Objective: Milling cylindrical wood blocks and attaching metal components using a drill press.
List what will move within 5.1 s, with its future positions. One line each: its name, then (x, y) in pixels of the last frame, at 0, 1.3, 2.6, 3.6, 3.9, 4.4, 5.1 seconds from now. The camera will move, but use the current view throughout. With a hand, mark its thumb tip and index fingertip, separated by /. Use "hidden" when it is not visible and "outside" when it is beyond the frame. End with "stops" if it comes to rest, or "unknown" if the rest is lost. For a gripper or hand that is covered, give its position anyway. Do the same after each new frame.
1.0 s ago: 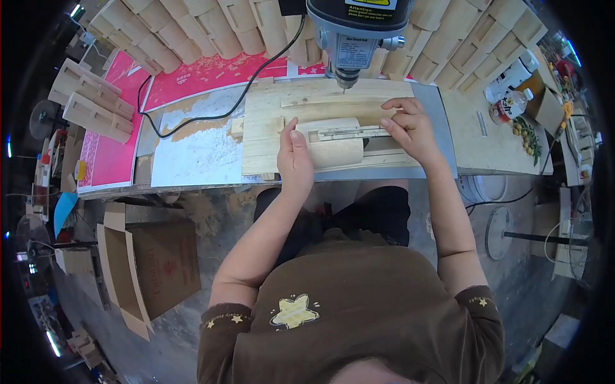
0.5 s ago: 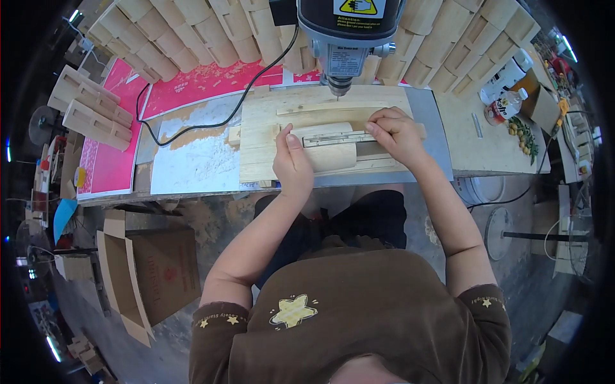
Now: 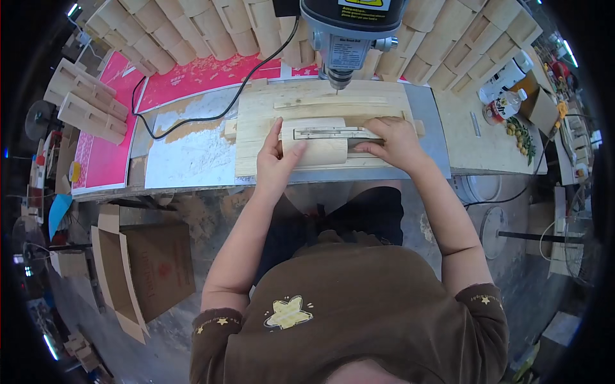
grooved cylindrical wood block: (314, 141) (323, 235) (354, 262) (303, 257) (277, 261) (274, 200) (323, 154)
wooden drilling jig: (356, 144) (342, 237) (394, 255) (412, 242) (475, 159) (455, 132) (458, 138)
left hand: (299, 140)/(278, 120) (344, 262)/(336, 221) (386, 273)/(386, 235) (314, 251)/(310, 229) (251, 256)/(276, 240) (292, 245)/(254, 174) (338, 193)/(279, 122)
right hand: (359, 151)/(366, 128) (353, 250)/(376, 229) (396, 262)/(423, 250) (446, 240)/(465, 241) (499, 160)/(504, 169) (468, 130)/(482, 125) (332, 185)/(348, 118)

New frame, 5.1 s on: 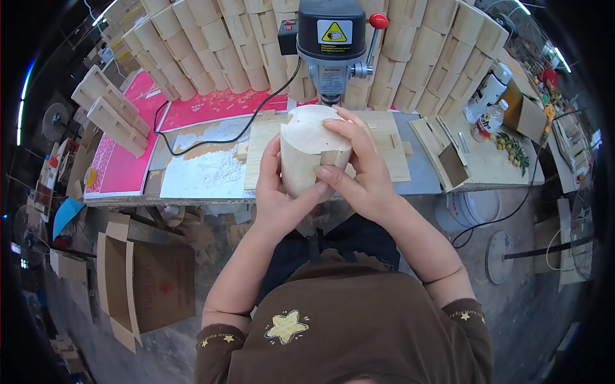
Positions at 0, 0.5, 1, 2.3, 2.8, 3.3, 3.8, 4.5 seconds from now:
grooved cylindrical wood block: (313, 152) (318, 150) (280, 203) (306, 188) (309, 187) (313, 186) (312, 176) (294, 156)
shiny metal plate with holes: (463, 142) (463, 142) (463, 142) (338, 163) (336, 165) (322, 183) (336, 167) (328, 153)
left hand: (327, 186)/(282, 131) (330, 189)/(279, 131) (245, 192)/(291, 183) (280, 168)/(310, 162) unknown
right hand: (320, 172)/(330, 121) (331, 180)/(333, 136) (464, 125)/(467, 126) (355, 157)/(349, 136) (353, 158)/(342, 140) (347, 173)/(335, 149) (339, 161)/(345, 125) (328, 178)/(329, 132)

